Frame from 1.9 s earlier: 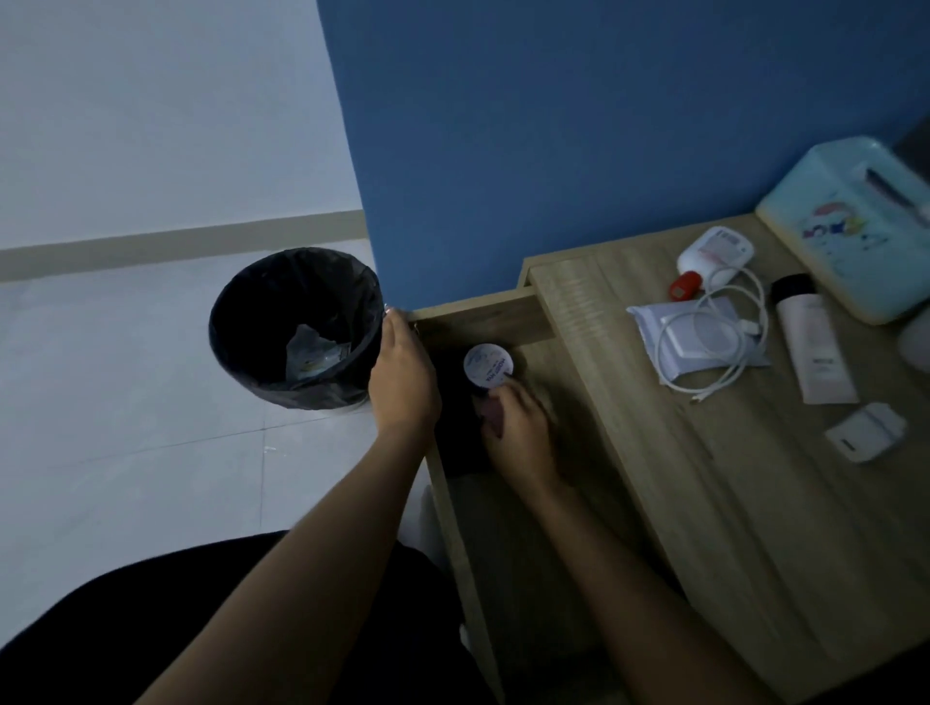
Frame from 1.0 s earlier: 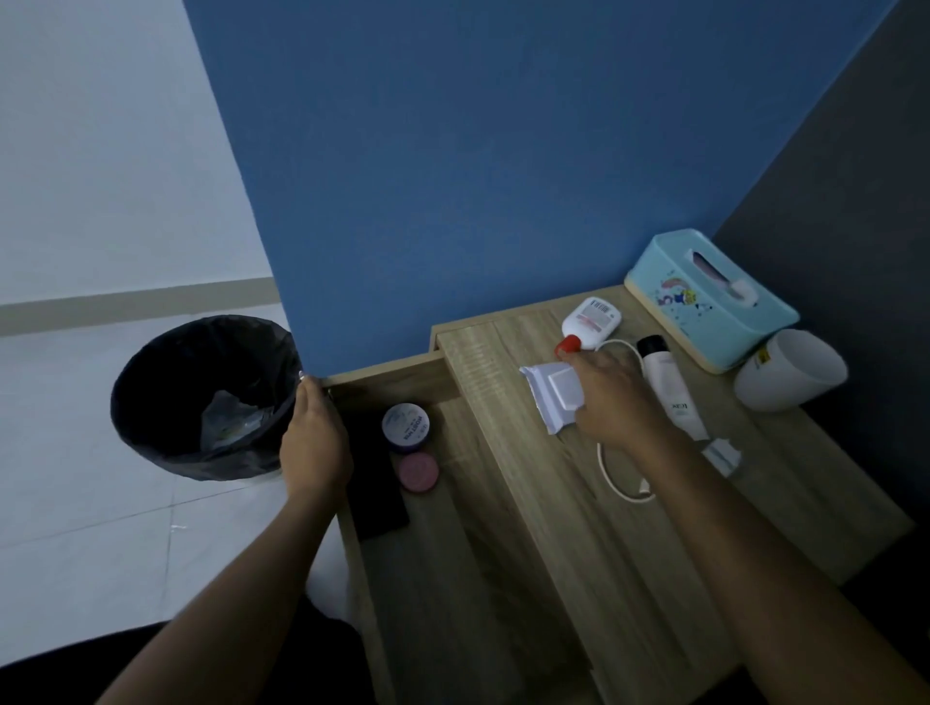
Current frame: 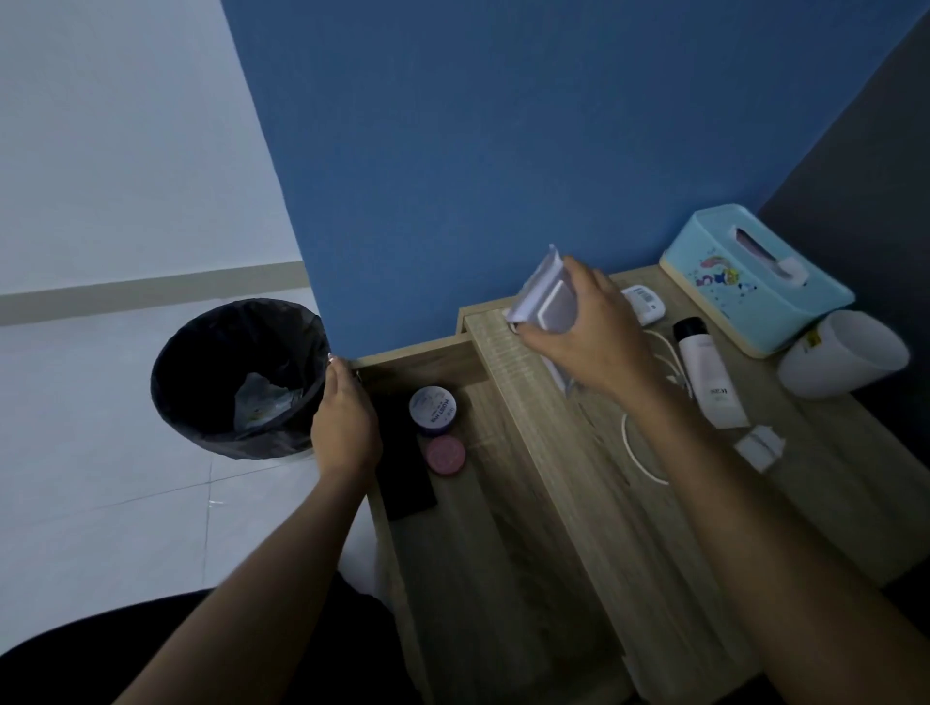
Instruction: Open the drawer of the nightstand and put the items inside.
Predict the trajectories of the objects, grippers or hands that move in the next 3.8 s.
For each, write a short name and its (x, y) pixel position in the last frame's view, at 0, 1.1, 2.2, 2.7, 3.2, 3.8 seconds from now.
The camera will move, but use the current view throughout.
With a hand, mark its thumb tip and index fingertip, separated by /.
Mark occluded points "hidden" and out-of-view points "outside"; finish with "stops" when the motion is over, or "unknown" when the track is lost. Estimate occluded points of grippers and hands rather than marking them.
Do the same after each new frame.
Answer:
wooden drawer: (477, 520) (480, 530) (478, 533) (486, 525) (513, 522) (538, 533)
pack of wet wipes: (546, 310) (428, 555) (453, 553) (453, 553) (453, 553) hidden
left hand: (344, 388)/(333, 358) (346, 385)/(331, 357) (341, 392)/(336, 357) (384, 363)/(378, 385) (487, 331)/(447, 359) (515, 336)/(471, 349)
right hand: (512, 323)/(557, 257) (422, 531)/(447, 516) (538, 386)/(544, 361) (543, 386)/(557, 368) (547, 387)/(561, 365) (549, 386)/(563, 362)

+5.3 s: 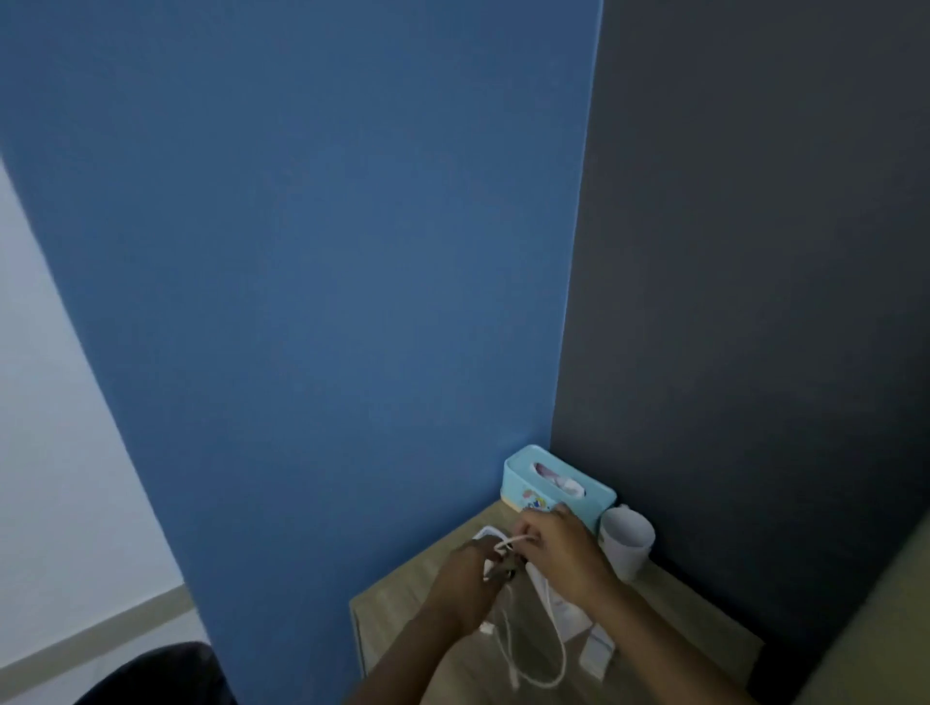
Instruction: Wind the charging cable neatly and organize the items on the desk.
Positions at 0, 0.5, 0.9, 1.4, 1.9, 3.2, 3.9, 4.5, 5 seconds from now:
white charging cable: (523, 596) (570, 394) (540, 338) (555, 328) (528, 287) (410, 327) (387, 261) (367, 351) (370, 316)
left hand: (508, 565)/(510, 557) (517, 398)/(525, 436) (418, 368)/(398, 397) (508, 277)/(511, 327) (446, 220)/(477, 202) (360, 280)/(346, 289) (368, 176)/(424, 187) (281, 338)/(289, 396) (353, 244)/(388, 277)
right hand: (514, 537)/(512, 541) (625, 382)/(614, 382) (680, 313)/(670, 317) (552, 355)/(532, 332) (549, 317)/(516, 343) (464, 319)/(448, 340) (364, 361)/(381, 401) (496, 294)/(471, 341) (328, 440)/(333, 453)

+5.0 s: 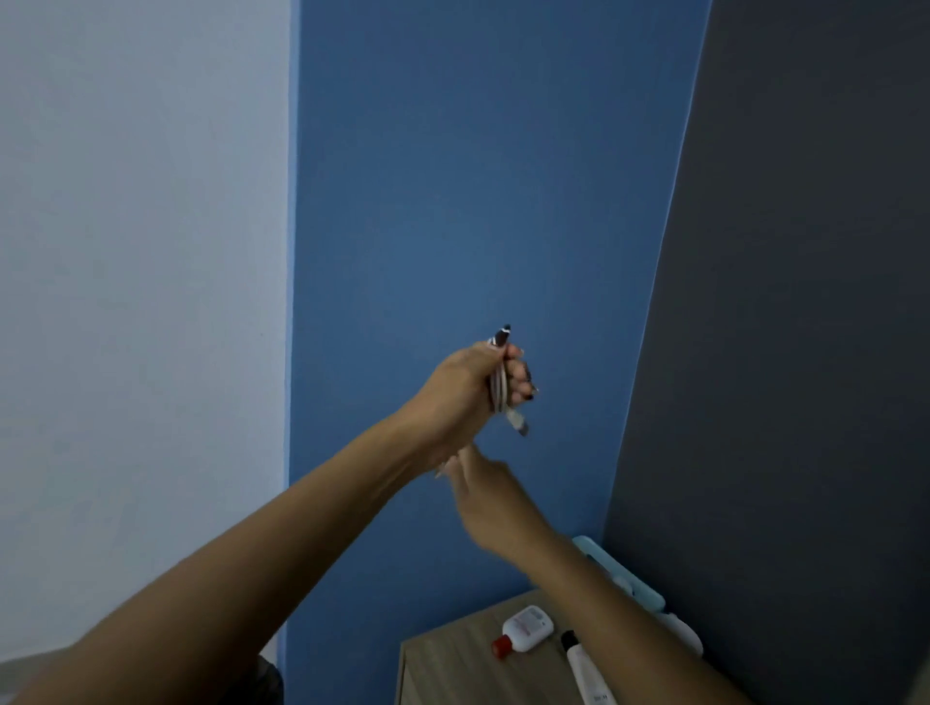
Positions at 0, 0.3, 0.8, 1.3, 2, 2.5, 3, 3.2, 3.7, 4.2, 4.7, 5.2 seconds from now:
white charging cable: (500, 387) (466, 461) (509, 437) (453, 406) (493, 433) (502, 432) (510, 450) (509, 451) (514, 459) (525, 486) (521, 486) (523, 466)
left hand: (498, 346)/(517, 366) (459, 418)/(455, 452) (501, 395)/(487, 425) (440, 377)/(435, 401) (478, 400)/(467, 429) (487, 393)/(470, 422) (497, 402)/(487, 442) (505, 405)/(493, 440) (511, 411)/(523, 465) (532, 439)/(518, 473) (517, 439)/(508, 473) (509, 419)/(510, 456)
right hand: (452, 462)/(452, 472) (498, 471)/(484, 482) (505, 434)/(493, 440) (505, 478)/(487, 472) (521, 444)/(505, 424) (499, 452)/(496, 435) (510, 444)/(526, 461) (516, 434)/(527, 417) (517, 452)/(505, 450) (542, 457)/(527, 456) (539, 480)/(538, 495) (546, 489)/(541, 495)

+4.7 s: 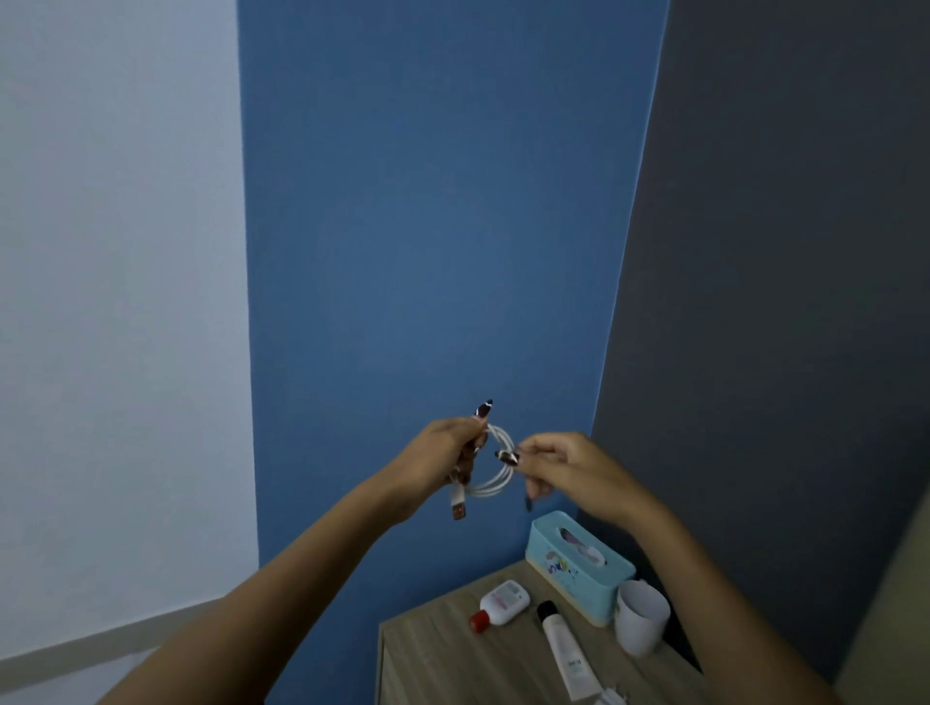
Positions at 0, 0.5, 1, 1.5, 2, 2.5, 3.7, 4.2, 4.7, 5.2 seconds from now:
white charging cable: (490, 462) (492, 442) (484, 427) (481, 439) (515, 442) (514, 433) (570, 469) (690, 656) outside outside
white charger plug: (612, 698) (612, 698) (612, 698) (612, 698) (612, 698) (612, 698) (612, 698) (612, 698) (620, 699) (663, 685)
left hand: (485, 416)/(476, 450) (476, 396)/(479, 433) (457, 393)/(465, 424) (462, 404)/(466, 432) (487, 424)/(488, 415) (488, 418)/(504, 431) (538, 455)/(552, 458) (616, 641)/(608, 616) outside/(616, 670) (670, 697)/(659, 655)
right hand: (508, 456)/(507, 470) (515, 464)/(510, 470) (500, 447)/(496, 446) (485, 449)/(491, 420) (519, 421)/(525, 447) (537, 436)/(526, 437) (596, 473)/(582, 457) (720, 681)/(712, 663) outside outside

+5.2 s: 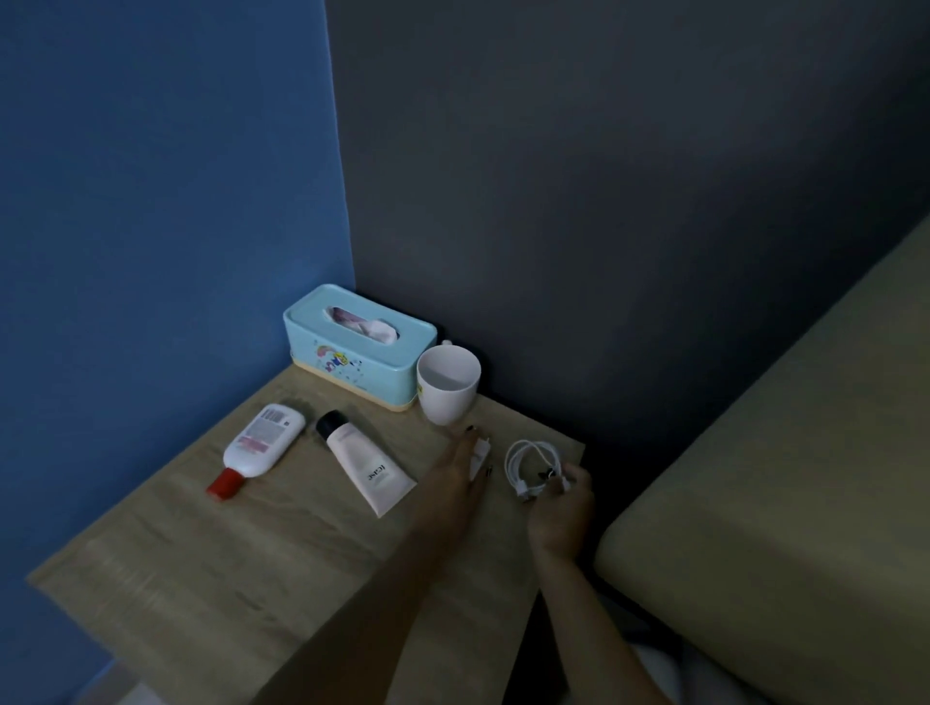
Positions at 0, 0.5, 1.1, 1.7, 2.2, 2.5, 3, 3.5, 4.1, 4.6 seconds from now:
white charger plug: (480, 456) (485, 439) (481, 437) (473, 446) stops
white bottle with red cap: (262, 443) (262, 443) (262, 443) (262, 443) (262, 443) (262, 443) (262, 443) (270, 437) (280, 446) (279, 422)
pale pink tube with black cap: (365, 465) (365, 465) (365, 465) (365, 465) (365, 465) (365, 465) (365, 465) (343, 454) (336, 443) (332, 419)
left hand: (488, 462)/(472, 421) (491, 462)/(479, 410) (480, 459)/(475, 408) (463, 479)/(459, 439) (266, 550)/(232, 511) (266, 572)/(232, 533) (268, 475)/(223, 437) (266, 468)/(248, 427) (289, 427)/(265, 405) (298, 427)/(252, 377)
right hand: (560, 478)/(560, 465) (542, 470)/(550, 459) (532, 478)/(544, 450) (500, 466)/(504, 445) (428, 547)/(442, 550) (424, 562)/(441, 552) (343, 505)/(382, 435) (351, 486)/(364, 439) (327, 440)/(341, 412) (333, 424)/(327, 314)

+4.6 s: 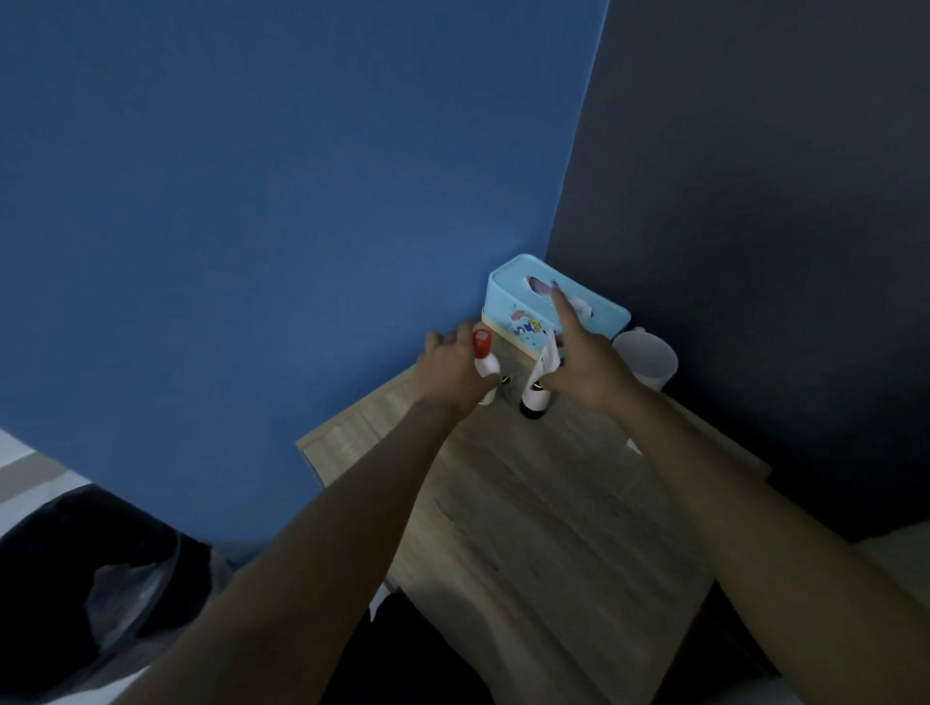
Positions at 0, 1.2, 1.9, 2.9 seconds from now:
white bottle with red cap: (485, 369) (495, 324) (481, 330) (477, 332)
pale pink tube with black cap: (541, 376) (534, 338) stops
left hand: (502, 377)/(469, 325) (510, 355)/(463, 315) (499, 354)/(470, 316) (496, 358)/(452, 309)
right hand: (538, 381)/(556, 280) (525, 366)/(536, 355) (524, 371)/(534, 355) (518, 373)/(535, 359)

